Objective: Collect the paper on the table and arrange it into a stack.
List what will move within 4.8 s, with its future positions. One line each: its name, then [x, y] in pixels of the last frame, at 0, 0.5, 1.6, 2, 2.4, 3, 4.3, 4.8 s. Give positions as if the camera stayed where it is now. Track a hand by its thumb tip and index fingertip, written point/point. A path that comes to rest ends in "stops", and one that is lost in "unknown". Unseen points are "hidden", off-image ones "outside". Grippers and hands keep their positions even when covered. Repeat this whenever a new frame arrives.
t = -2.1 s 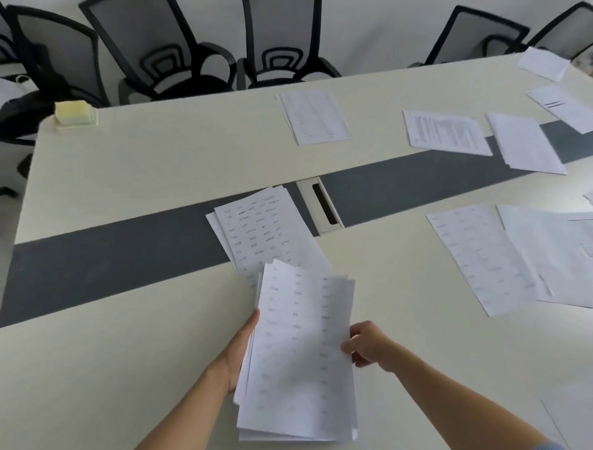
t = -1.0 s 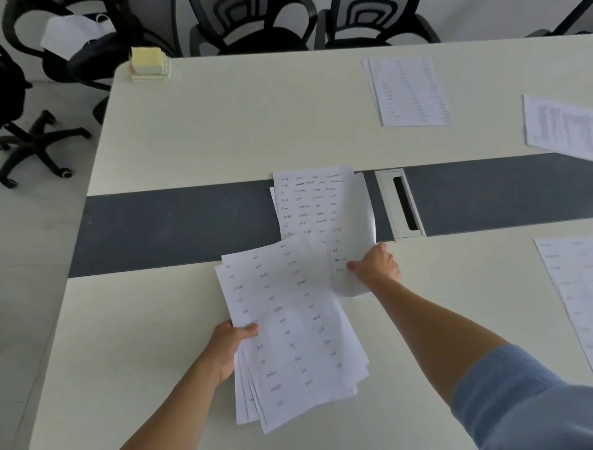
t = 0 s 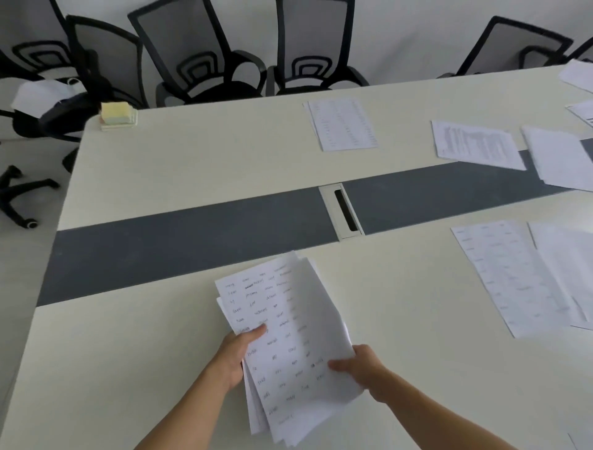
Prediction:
thick stack of papers: [283, 357] [380, 343] [485, 317] [486, 302] [520, 297] [515, 294] [521, 309] [524, 312]
sheets with dark handwritten words: [291, 343] [382, 330] [472, 314] [478, 301] [512, 298] [504, 296] [511, 310] [512, 311]
overlapping word-list and blank sheets: [528, 276] [528, 276] [528, 276] [528, 276] [528, 276] [503, 281] [506, 309] [537, 252]
left hand: [269, 327]/[271, 326] [385, 329]/[392, 308] [449, 326]/[453, 300] [449, 307]/[457, 294] [484, 288]/[481, 280] [497, 294]/[492, 288] [502, 306]/[491, 300] [503, 305]/[492, 300]
right hand: [329, 369]/[333, 365] [440, 313]/[410, 296] [521, 335]/[515, 310] [516, 335]/[505, 312] [556, 289]/[554, 294] [565, 284]/[568, 283] outside outside

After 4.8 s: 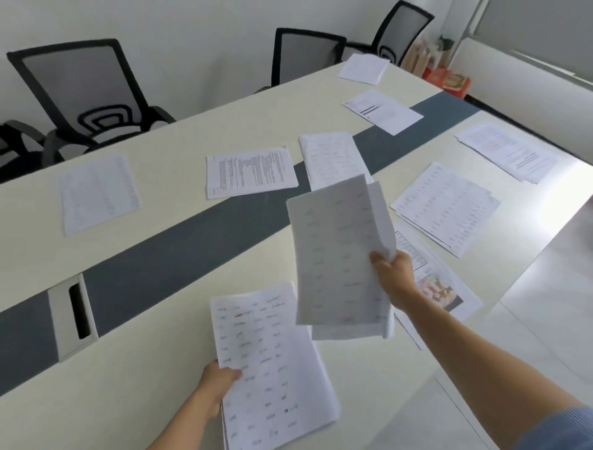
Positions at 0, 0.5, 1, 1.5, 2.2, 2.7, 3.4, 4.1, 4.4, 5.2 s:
thick stack of papers: [272, 368] [277, 367] [298, 358] [343, 331] [344, 313] [351, 311] [320, 240] [301, 262] [307, 264] [249, 308]
overlapping word-list and blank sheets: [341, 258] [285, 359] [298, 354] [338, 333] [337, 315] hidden hidden hidden hidden hidden
menu sheets with food photos: [437, 286] [437, 286] [437, 286] [411, 281] [403, 210] [348, 301] [324, 242] [302, 263] [308, 265] [247, 309]
left hand: [240, 376]/[240, 367] [231, 337]/[241, 351] [267, 355]/[269, 344] [317, 333]/[311, 326] [322, 319]/[316, 316] [332, 297]/[329, 304] [306, 264]/[301, 238] [274, 276]/[272, 260] [285, 286]/[280, 270] [222, 319]/[217, 311]
right hand: [375, 255]/[373, 260] [313, 331]/[317, 344] [371, 301]/[381, 300] [420, 288]/[451, 273] [425, 221]/[427, 222] [372, 308]/[373, 308] [354, 244]/[334, 237] [327, 258]/[323, 247] [330, 265]/[324, 251] [261, 286]/[260, 281]

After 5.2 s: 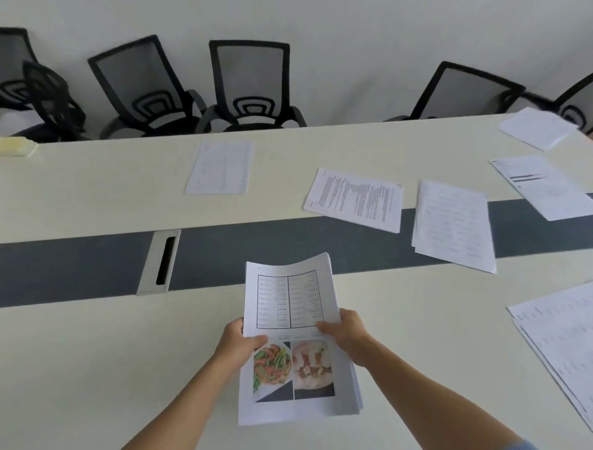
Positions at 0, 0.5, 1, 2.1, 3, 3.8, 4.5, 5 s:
thick stack of papers: [296, 341] [287, 316] stops
menu sheets with food photos: [294, 341] [287, 316] stops
sheets with three word columns: [221, 168] [221, 168] [221, 168] [247, 234] [348, 292] [382, 283] [389, 296] [406, 318]
sheets of dense printed text: [356, 199] [356, 199] [356, 199] [356, 199] [356, 199] [355, 202] [402, 190] [405, 314]
left hand: [266, 338]/[266, 326] [216, 289]/[209, 279] [218, 275]/[211, 266] [217, 274]/[213, 266] [325, 279]/[322, 276] [356, 280]/[353, 272] [357, 285]/[355, 273] [383, 296]/[380, 295]
right hand: [317, 325]/[318, 320] [310, 257]/[314, 239] [231, 201]/[234, 181] [256, 234]/[275, 223] [369, 300]/[366, 296] [371, 201]/[380, 176] [420, 209]/[417, 206] [440, 333]/[443, 327]

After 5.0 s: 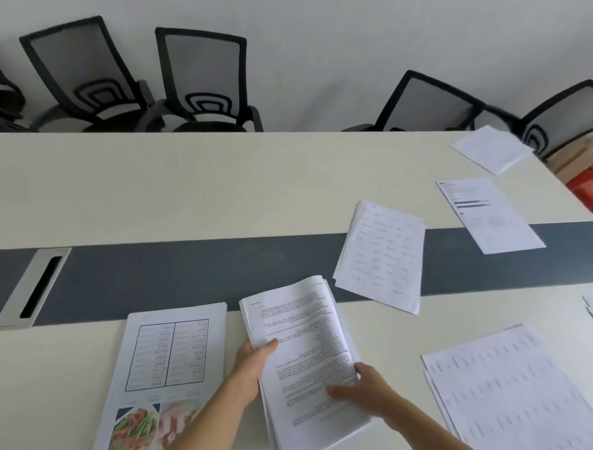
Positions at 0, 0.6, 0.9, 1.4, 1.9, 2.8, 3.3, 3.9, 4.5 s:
sheets with three word columns: [301, 369] [311, 354] [310, 353] [311, 364] [324, 408] outside outside [509, 417] [550, 444]
sheets with faint handwriting: [383, 255] [378, 253] [378, 252] [384, 266] [324, 398] [364, 398] [392, 416] [453, 399] [481, 429]
sheets with dense word columns: [505, 394] [505, 394] [505, 394] [505, 394] [505, 394] [505, 394] [505, 394] [505, 394] outside
left hand: [277, 344]/[278, 340] [275, 357]/[278, 345] [275, 355]/[279, 345] [277, 363]/[281, 350] [298, 387]/[292, 373] [337, 429]/[343, 407] outside/[376, 446] [472, 371]/[475, 374] [478, 401]/[479, 399]
right hand: [327, 394]/[340, 382] [372, 270]/[409, 271] [378, 273]/[405, 273] [405, 283]/[404, 281] outside/[357, 435] outside/[417, 436] outside outside [571, 436]/[571, 437]

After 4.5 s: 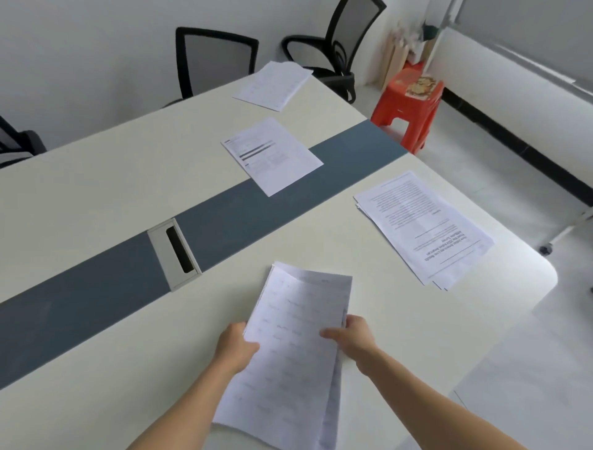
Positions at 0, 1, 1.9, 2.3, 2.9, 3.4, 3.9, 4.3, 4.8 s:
sheets with three word columns: [289, 357] [299, 325] [348, 290] [349, 296] [347, 297] [309, 260] [254, 235] [255, 232] [262, 217]
sheets with faint handwriting: [289, 357] [299, 325] [348, 290] [349, 296] hidden hidden hidden hidden hidden
printed report with bold title: [423, 229] [423, 229] [415, 232] [396, 227] [347, 292] [307, 260] [256, 242] [255, 240] [271, 235]
printed sheets with dark bars: [272, 156] [272, 156] [272, 156] [272, 156] [272, 156] [272, 156] [272, 155] [269, 156] [253, 164]
left hand: [254, 345]/[251, 343] [259, 343]/[255, 333] [320, 293]/[317, 289] [324, 302]/[319, 298] [302, 265]/[316, 275] [286, 256]/[284, 248] [229, 231]/[225, 229] [230, 234]/[227, 227] [207, 196]/[227, 201]
right hand: [320, 334]/[326, 333] [330, 330]/[329, 313] [441, 233]/[467, 216] [428, 229]/[430, 228] [379, 297]/[380, 293] [373, 248]/[384, 243] [294, 161]/[312, 148] [291, 167]/[299, 162] [286, 173]/[287, 173]

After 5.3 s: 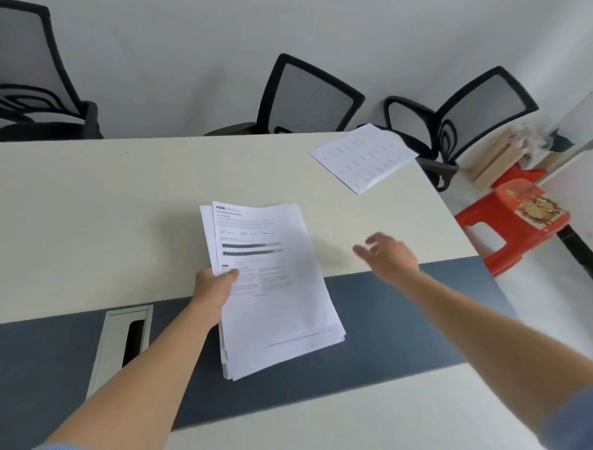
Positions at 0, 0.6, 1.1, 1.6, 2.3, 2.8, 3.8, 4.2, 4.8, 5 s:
sheets with three word columns: [271, 292] [272, 277] [275, 307] outside outside outside outside outside outside outside
printed sheets with dark bars: [273, 288] [273, 278] [272, 304] outside outside outside hidden hidden hidden hidden
sheets with sparse handwritten words: [363, 157] [358, 161] [383, 270] [424, 407] [396, 423] [409, 397] outside outside outside outside
left hand: [238, 274]/[239, 268] [235, 260]/[238, 253] [237, 296]/[236, 288] outside outside outside outside outside outside outside
right hand: [355, 246]/[367, 242] [339, 207]/[351, 189] [417, 355]/[406, 322] outside outside outside outside outside outside outside

